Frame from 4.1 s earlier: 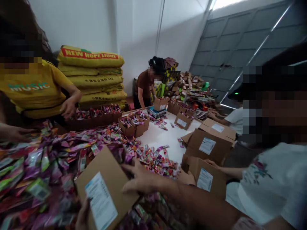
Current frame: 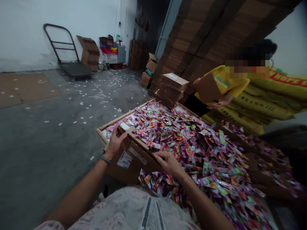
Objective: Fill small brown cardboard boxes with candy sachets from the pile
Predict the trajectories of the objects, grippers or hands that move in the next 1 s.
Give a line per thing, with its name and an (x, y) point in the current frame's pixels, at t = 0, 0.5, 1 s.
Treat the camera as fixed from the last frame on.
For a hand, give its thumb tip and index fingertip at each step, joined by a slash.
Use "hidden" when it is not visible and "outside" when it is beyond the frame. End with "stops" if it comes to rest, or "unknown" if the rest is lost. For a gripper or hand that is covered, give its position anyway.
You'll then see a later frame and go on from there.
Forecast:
left hand: (126, 133)/(122, 123) (125, 136)/(123, 125) (132, 147)/(125, 131)
right hand: (155, 156)/(154, 165) (158, 146)/(157, 151) (140, 154)/(145, 158)

